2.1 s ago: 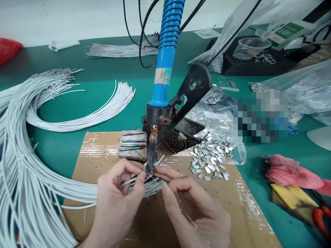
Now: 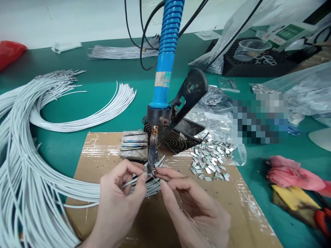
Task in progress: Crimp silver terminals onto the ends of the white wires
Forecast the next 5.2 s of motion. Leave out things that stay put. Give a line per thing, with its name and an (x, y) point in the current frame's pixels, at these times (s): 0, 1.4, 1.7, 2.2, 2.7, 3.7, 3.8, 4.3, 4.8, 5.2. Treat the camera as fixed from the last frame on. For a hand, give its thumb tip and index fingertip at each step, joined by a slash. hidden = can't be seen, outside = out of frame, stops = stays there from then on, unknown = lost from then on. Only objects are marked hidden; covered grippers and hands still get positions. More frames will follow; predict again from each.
thin solder wire: (189, 218) (189, 216) (189, 216) (188, 216) (186, 216) (186, 215) stops

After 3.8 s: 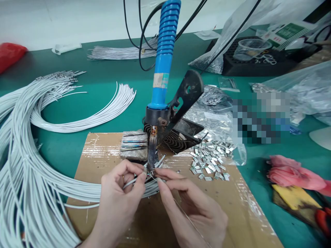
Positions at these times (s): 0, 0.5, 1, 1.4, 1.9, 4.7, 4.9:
white wire: (128, 184) (128, 184) (128, 183) (128, 183) (128, 184) hidden (135, 215)
thin solder wire: (185, 214) (185, 213) (184, 213) (184, 213) (183, 213) hidden (216, 244)
right hand: (160, 183)/(160, 193) (160, 182)/(161, 192) (160, 182)/(160, 193) (160, 183)/(161, 194) (160, 183)/(161, 193) (252, 212)/(196, 204) (186, 213)/(172, 214)

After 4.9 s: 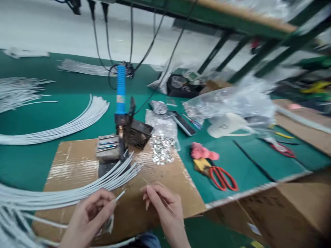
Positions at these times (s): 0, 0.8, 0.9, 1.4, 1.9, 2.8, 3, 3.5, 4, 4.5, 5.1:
white wire: (110, 205) (109, 220) (106, 216) (104, 218) (105, 220) (107, 218) (107, 215) (106, 216) (101, 210) (101, 210) (104, 211)
thin solder wire: (161, 198) (151, 190) (156, 188) (142, 207) (144, 205) (143, 213) (143, 211) (144, 204) (185, 185) (189, 194) (148, 204)
left hand: (112, 201)/(110, 211) (124, 205)/(116, 225) (121, 200)/(115, 220) (122, 200)/(114, 216) (126, 209)/(115, 221) (125, 197)/(118, 218) (123, 196)/(118, 203) (126, 206)/(117, 210) (120, 194)/(115, 200) (121, 194)/(115, 200) (121, 198)/(117, 204)
right hand: (145, 186)/(138, 192) (137, 188)/(138, 202) (141, 183)/(139, 194) (122, 203)/(117, 201) (127, 208)/(121, 215) (123, 201)/(120, 213) (123, 206)/(118, 206) (125, 195)/(130, 211) (163, 164)/(162, 164) (162, 175)/(162, 177) (122, 194)/(120, 202)

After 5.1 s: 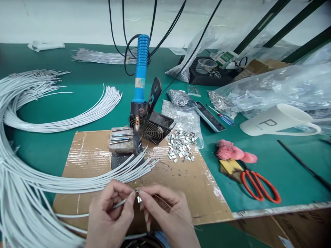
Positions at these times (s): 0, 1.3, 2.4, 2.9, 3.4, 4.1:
white wire: (119, 204) (120, 206) (121, 193) (119, 180) (118, 173) (119, 171)
thin solder wire: (168, 206) (172, 202) (164, 186) (160, 192) (160, 187) (167, 186)
small silver terminal: (139, 198) (142, 194) (140, 185) (134, 172) (135, 164) (136, 161)
left hand: (137, 193)/(132, 199) (141, 196)/(134, 200) (138, 185)/(134, 191) (134, 175)/(130, 179) (130, 165)/(130, 171) (131, 163)/(130, 168)
right hand: (138, 191)/(136, 197) (147, 187)/(143, 188) (168, 181)/(150, 170) (153, 176)/(153, 188) (149, 171)/(150, 182) (149, 164)/(151, 176)

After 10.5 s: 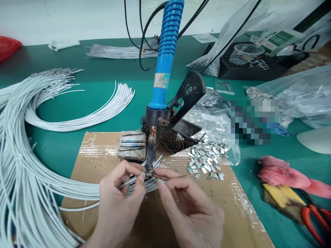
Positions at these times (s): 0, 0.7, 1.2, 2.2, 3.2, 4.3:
white wire: (126, 184) (126, 184) (127, 184) (125, 185) (128, 207) hidden
small silver terminal: (148, 174) (148, 174) (148, 175) (148, 175) (150, 191) hidden
left hand: (140, 176)/(141, 182) (143, 175)/(142, 181) (145, 175)/(143, 181) (141, 175)/(142, 182) (146, 194)/(144, 198) (95, 209)/(93, 192)
right hand: (160, 181)/(163, 195) (158, 183)/(160, 194) (159, 183)/(161, 194) (156, 183)/(157, 191) (159, 185)/(157, 199) unknown

